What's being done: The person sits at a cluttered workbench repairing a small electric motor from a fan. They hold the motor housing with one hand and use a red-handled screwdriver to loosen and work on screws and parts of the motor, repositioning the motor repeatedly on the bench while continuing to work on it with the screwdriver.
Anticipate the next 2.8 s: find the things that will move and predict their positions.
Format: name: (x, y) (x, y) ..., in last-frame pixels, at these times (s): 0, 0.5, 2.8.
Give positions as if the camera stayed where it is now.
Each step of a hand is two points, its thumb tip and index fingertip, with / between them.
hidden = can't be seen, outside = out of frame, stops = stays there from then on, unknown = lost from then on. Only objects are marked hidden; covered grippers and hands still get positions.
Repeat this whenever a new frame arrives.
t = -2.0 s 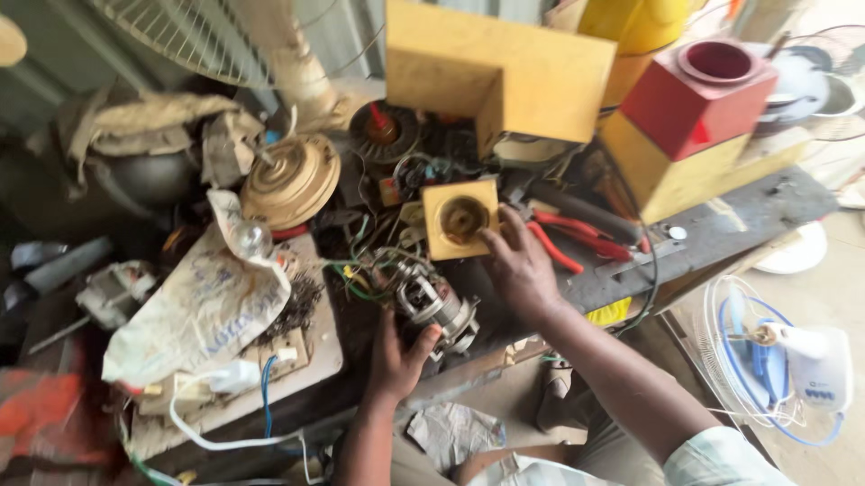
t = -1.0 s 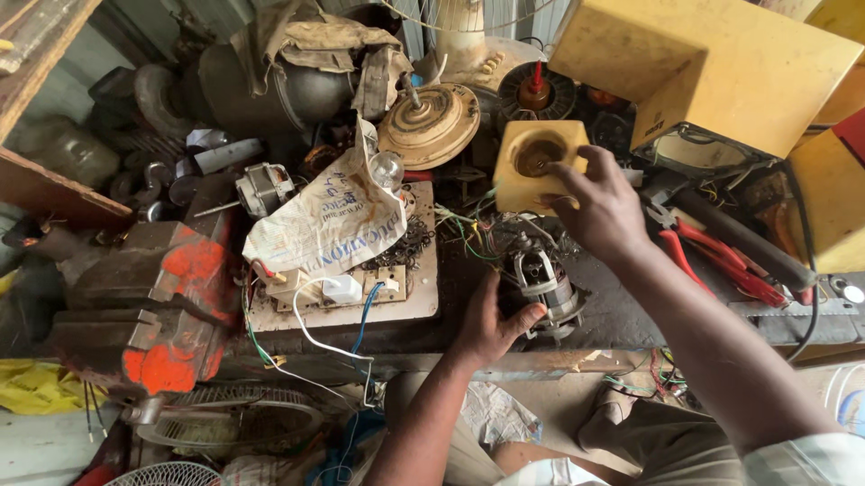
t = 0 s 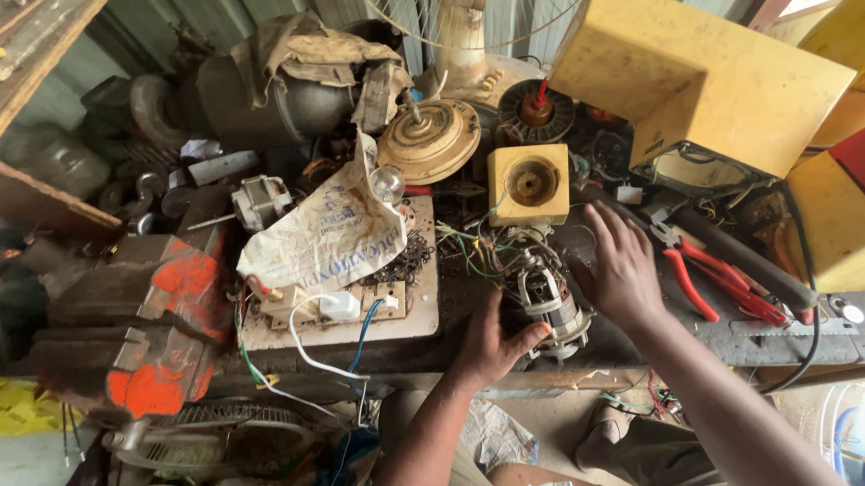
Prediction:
left hand: (546, 328)/(532, 277) (539, 331)/(525, 282) (543, 279)/(524, 264)
right hand: (569, 263)/(592, 206) (609, 296)/(639, 263) (666, 436)/(688, 394)

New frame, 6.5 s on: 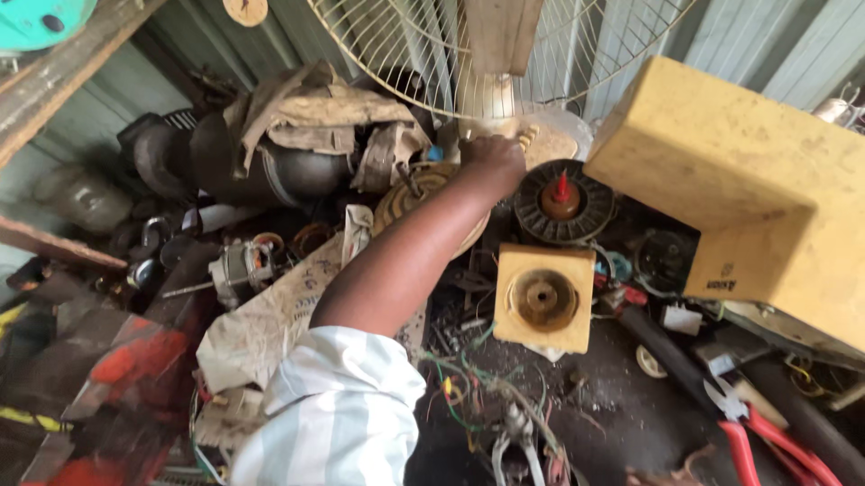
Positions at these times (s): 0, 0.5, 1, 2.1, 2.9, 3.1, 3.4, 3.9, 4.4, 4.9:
small electric motor with wires: (524, 456) (524, 456) (524, 456) (545, 476) outside outside (540, 485) outside outside outside
left hand: (518, 152)/(517, 150) (514, 305)/(499, 249) outside/(451, 472) outside/(498, 485) outside outside outside outside outside outside

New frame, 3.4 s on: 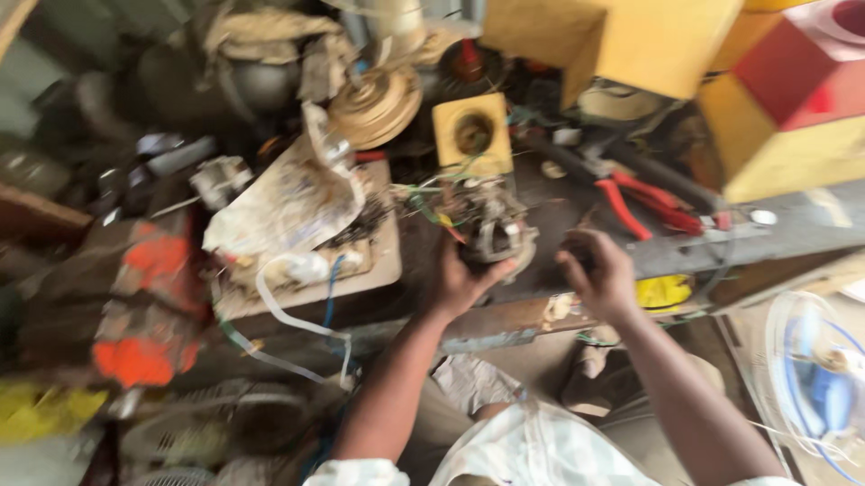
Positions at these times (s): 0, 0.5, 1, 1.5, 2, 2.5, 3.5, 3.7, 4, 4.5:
small electric motor with wires: (492, 229) (491, 248) (491, 245) (499, 240) (514, 262) (486, 260) (476, 263) (478, 261) (486, 258) (497, 255)
small yellow square housing with round recess: (473, 134) (473, 134) (473, 134) (472, 132) (435, 156) stops
left hand: (513, 264)/(488, 220) (512, 276)/(491, 229) (509, 272)/(486, 223) (510, 276)/(481, 219) (511, 296)/(481, 236) (509, 287)/(472, 224) (502, 287)/(481, 248) (505, 283)/(480, 238) (511, 281)/(482, 231) (513, 280)/(483, 232)
right hand: (554, 248)/(565, 227) (548, 253)/(556, 234) (551, 245)/(555, 223) (484, 175)/(469, 140) (456, 176)/(438, 159) (547, 226)/(543, 202) (646, 213)/(666, 175) (647, 178)/(681, 134) (634, 114)/(677, 41) (651, 57)/outside

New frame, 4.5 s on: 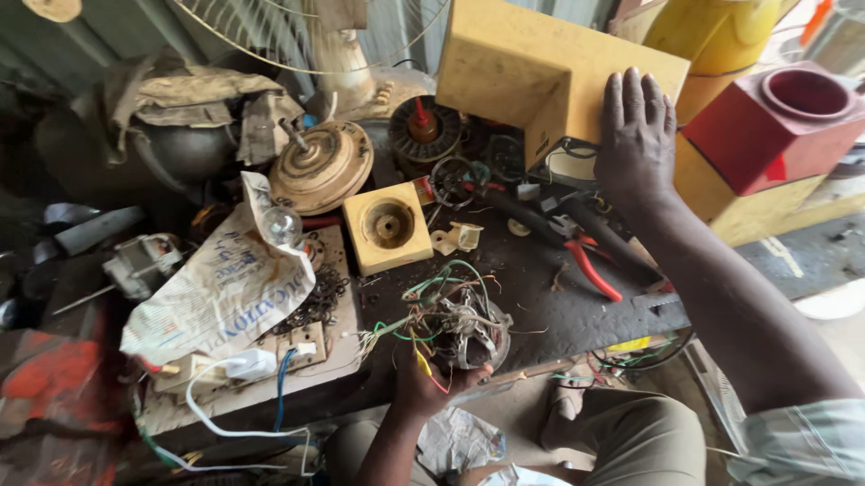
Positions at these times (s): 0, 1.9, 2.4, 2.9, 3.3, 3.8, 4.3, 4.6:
small electric motor with wires: (468, 329) (467, 301) (482, 308) (472, 312) (487, 308) (481, 315) (486, 311) (495, 312)
red-handled screwdriver: (651, 281) (651, 281) (651, 281) (651, 281) (667, 295) (688, 313) (728, 362) (660, 396)
left hand: (489, 371)/(453, 316) (482, 333)/(470, 296) (499, 342)/(471, 293) (491, 350)/(469, 306) (495, 355)/(461, 288) (489, 333)/(441, 287) (458, 327)/(451, 290) (471, 323)/(462, 299)
right hand: (611, 128)/(619, 58) (609, 142)/(611, 92) (627, 193)/(660, 135) (688, 297)/(691, 277) (657, 287)/(664, 276) (687, 321)/(696, 308) (746, 409)/(749, 394) (667, 441)/(663, 405)

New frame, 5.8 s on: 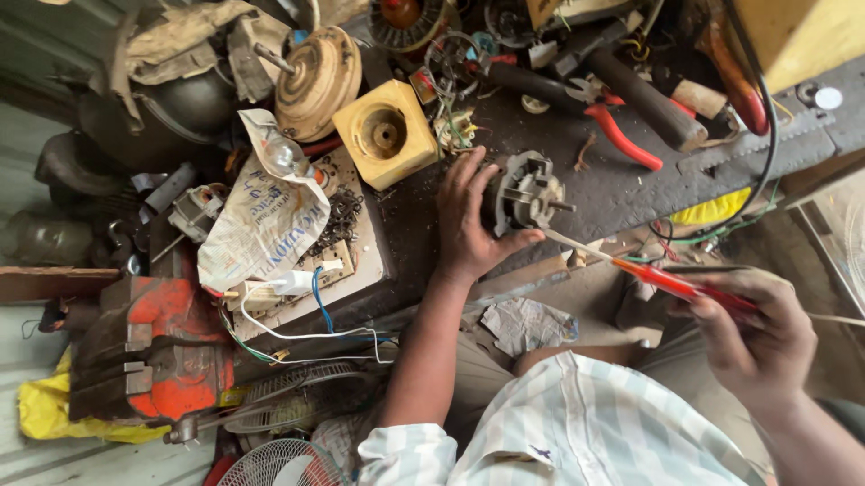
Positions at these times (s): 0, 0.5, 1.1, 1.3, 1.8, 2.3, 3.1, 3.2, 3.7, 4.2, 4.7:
red-handled screwdriver: (660, 279) (627, 270) (610, 265) (613, 261) (609, 265) (579, 255) (574, 256) (572, 254) (577, 237) (613, 262) (615, 258)
left hand: (540, 235)/(490, 165) (540, 235)/(489, 167) (540, 238)/(492, 166) (540, 238)/(492, 166) (542, 237)/(493, 166) (552, 236)/(497, 162) (558, 227)/(503, 157) (559, 228)/(502, 156) (558, 227)/(503, 158) (552, 235)/(496, 165) (549, 236)/(492, 166)
right hand: (703, 302)/(716, 289) (662, 292)/(678, 274) (641, 280)/(656, 263) (645, 277)/(659, 257) (655, 287)/(653, 259) (720, 346)/(655, 313) (630, 336)/(651, 321) (636, 339)/(652, 318) (681, 295)/(653, 290) (647, 267)/(648, 251) (654, 267)/(654, 258)

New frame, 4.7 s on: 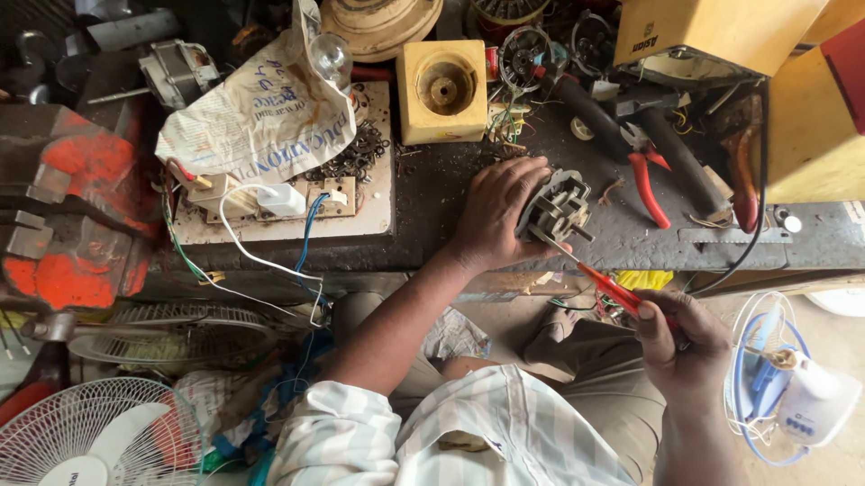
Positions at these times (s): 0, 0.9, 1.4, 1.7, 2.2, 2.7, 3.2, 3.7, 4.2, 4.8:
red-handled screwdriver: (611, 289) (610, 283) (598, 272) (595, 288) (591, 316) (586, 349) (618, 321) (599, 302) (601, 301) (640, 285)
left hand: (565, 250)/(542, 165) (565, 252)/(544, 165) (574, 253)/(553, 168) (575, 252)/(550, 165) (580, 259)/(557, 178) (564, 248)/(539, 168) (567, 250)/(544, 168) (568, 251)/(544, 166) (568, 250)/(542, 168) (580, 247)/(538, 171)
right hand: (645, 306)/(644, 299) (623, 320)/(638, 294) (641, 297)/(652, 289) (599, 283)/(600, 267) (365, 325)/(358, 301) (597, 373)/(642, 368) (629, 358)/(658, 356) (613, 341)/(625, 334) (616, 340)/(622, 328) (643, 290)/(691, 262)

